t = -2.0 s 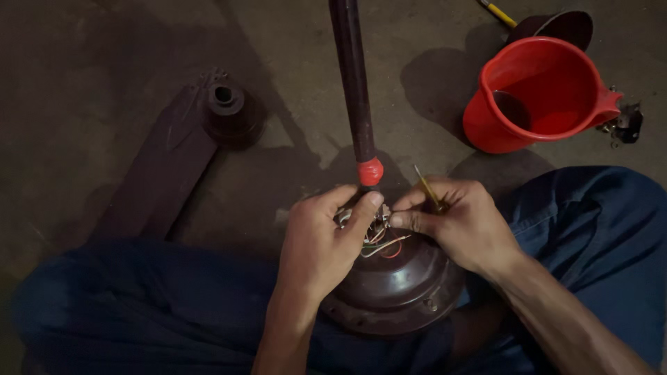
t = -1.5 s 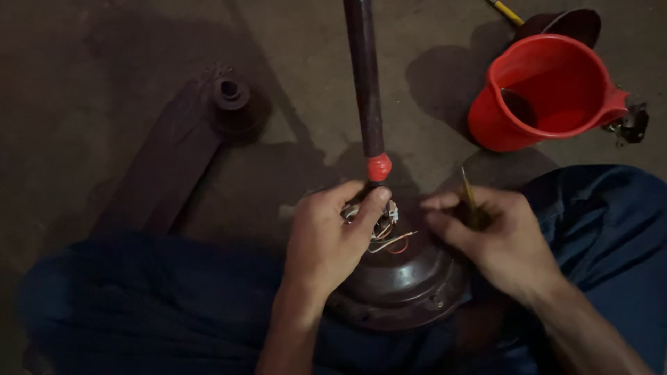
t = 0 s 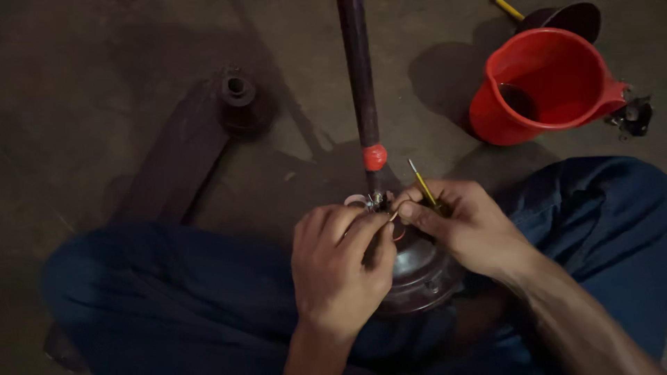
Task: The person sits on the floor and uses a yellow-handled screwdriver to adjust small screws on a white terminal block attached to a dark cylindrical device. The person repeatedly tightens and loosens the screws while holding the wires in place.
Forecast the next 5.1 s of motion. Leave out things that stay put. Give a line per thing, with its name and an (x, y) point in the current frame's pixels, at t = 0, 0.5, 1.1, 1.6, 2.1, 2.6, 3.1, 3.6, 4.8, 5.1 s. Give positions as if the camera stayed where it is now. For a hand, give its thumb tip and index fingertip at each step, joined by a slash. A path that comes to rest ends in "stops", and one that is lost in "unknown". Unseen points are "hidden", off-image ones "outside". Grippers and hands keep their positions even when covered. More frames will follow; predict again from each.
small yellow-handled screwdriver: (426, 190) (464, 169) (461, 168) (463, 170) (461, 170) (440, 172) (431, 180) (427, 182) (408, 185) (411, 183)
dark ceiling fan motor with downrod and terminal block: (400, 252) (408, 245) (414, 241) (416, 238) (415, 240) (417, 240) (419, 241) (418, 241) (417, 247) (420, 247)
left hand: (389, 228)/(383, 214) (393, 226)/(381, 235) (383, 215)/(376, 221) (384, 214)/(373, 220) (382, 209)/(372, 221) (380, 215)/(369, 217) (384, 213)/(368, 212) (381, 214)/(368, 216) (384, 217)/(371, 217) (383, 214)/(373, 220)
right hand: (401, 211)/(392, 219) (436, 180)/(425, 184) (432, 183)/(422, 181) (432, 184)/(420, 182) (431, 184)/(418, 184) (416, 189)/(400, 179) (410, 195)/(394, 189) (404, 198)/(394, 194) (387, 204)/(373, 202) (388, 204)/(373, 199)

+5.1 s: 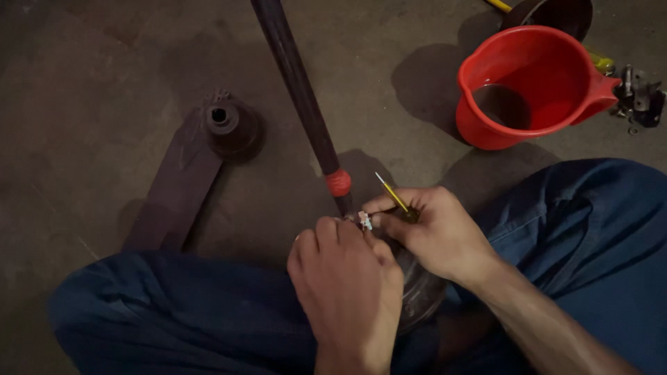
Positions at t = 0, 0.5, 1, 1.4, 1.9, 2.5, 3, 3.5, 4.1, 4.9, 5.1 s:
small yellow-handled screwdriver: (397, 199) (399, 197) (398, 190) (401, 194) (413, 207) (480, 220) (438, 132) (433, 146) (429, 163) (407, 232) (406, 234)
dark ceiling fan motor with downrod and terminal block: (406, 267) (406, 267) (401, 268) (390, 270) (381, 272) (373, 271) (374, 263) (373, 263) (382, 262) (380, 274) (378, 276)
left hand: (366, 234)/(357, 239) (369, 239)/(355, 243) (363, 242)/(349, 237) (352, 243)/(347, 231) (352, 238)/(342, 237) (349, 234)/(339, 233) (350, 236)/(338, 235) (348, 233)/(342, 234) (353, 231)/(342, 230) (355, 237)/(348, 236) (356, 236)/(343, 236)
right hand: (373, 222)/(360, 216) (375, 222)/(372, 220) (373, 223)/(362, 214) (372, 230)/(363, 220) (378, 238)/(371, 224) (442, 239)/(442, 228) (433, 155)/(435, 145) (434, 161)/(442, 153) (417, 178)/(429, 182) (381, 240)/(383, 228) (378, 241)/(375, 226)

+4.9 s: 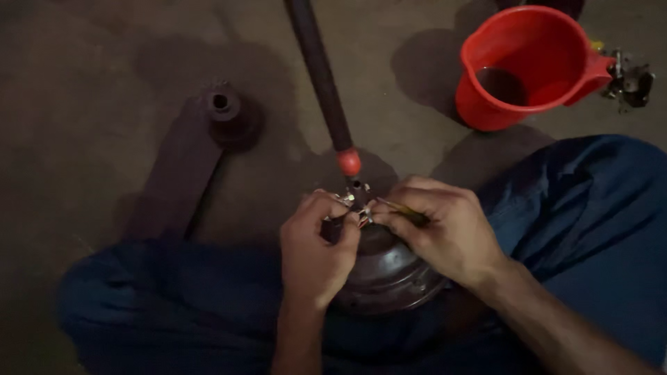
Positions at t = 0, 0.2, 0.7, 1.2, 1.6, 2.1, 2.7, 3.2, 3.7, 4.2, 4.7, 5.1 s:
small yellow-handled screwdriver: (404, 210) (403, 213) (384, 223) (406, 188) (414, 193) (408, 191) (412, 187) (414, 191) (414, 185) (410, 185) (414, 185) (445, 249)
right hand: (380, 219)/(381, 208) (376, 221)/(373, 206) (383, 226)/(373, 208) (372, 215)/(379, 211) (383, 221)/(382, 213) (377, 216)/(382, 213) (377, 218)/(380, 213) (380, 221)/(376, 210) (382, 219)/(383, 213) (378, 221)/(382, 213) (398, 218)/(391, 207) (453, 273)/(461, 224)

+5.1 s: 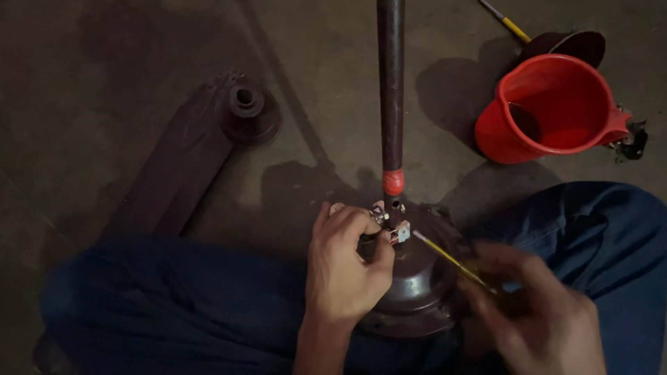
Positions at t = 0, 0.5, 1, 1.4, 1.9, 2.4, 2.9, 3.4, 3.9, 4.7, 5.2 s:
small yellow-handled screwdriver: (464, 270) (460, 273) (457, 273) (458, 272) (450, 254) (454, 242) (461, 237) (444, 261) (460, 273) (453, 269) (457, 264)
right hand: (472, 294)/(481, 247) (467, 301)/(469, 276) (460, 295)/(461, 274) (460, 295)/(460, 272) (479, 295)/(465, 262) (491, 280)/(469, 244) (484, 261)/(466, 236) (463, 294)/(461, 272) (455, 292)/(468, 262) (445, 283)/(465, 258) (454, 280)/(469, 258)

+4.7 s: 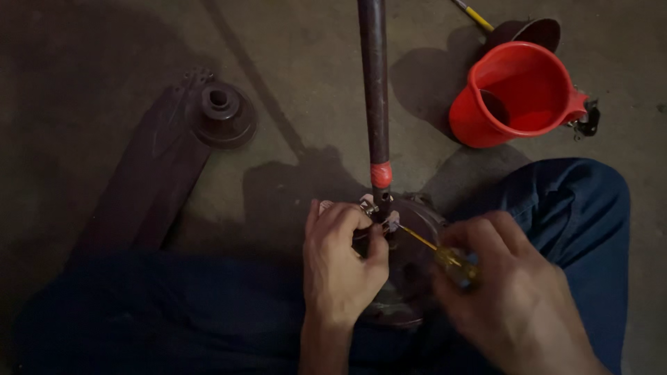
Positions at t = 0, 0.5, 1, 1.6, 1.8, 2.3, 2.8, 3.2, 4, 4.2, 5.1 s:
small yellow-handled screwdriver: (442, 253) (445, 248) (447, 242) (445, 247) (447, 241) (440, 239) stops
right hand: (436, 267)/(452, 242) (444, 263)/(455, 241) (447, 261)/(460, 247) (437, 265)/(449, 235) (446, 258)/(458, 242) (446, 257)/(460, 245) (446, 262)/(453, 249) (444, 263)/(448, 237) (438, 263)/(449, 242) stops

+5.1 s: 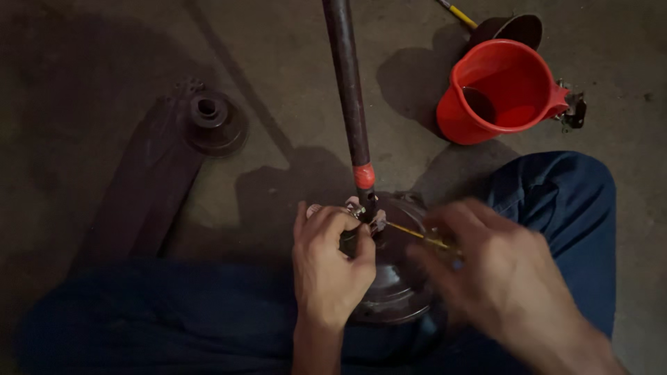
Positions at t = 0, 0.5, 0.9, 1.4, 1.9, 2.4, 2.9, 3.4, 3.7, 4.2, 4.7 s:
right hand: (428, 255)/(437, 235) (421, 257)/(433, 229) (422, 257)/(430, 236) (422, 259)/(431, 233) (423, 257)/(432, 232) (423, 257)/(433, 236) (425, 260)/(430, 235) (419, 259)/(429, 246) (422, 263)/(418, 235) (414, 254)/(409, 229) (421, 254)/(424, 240)

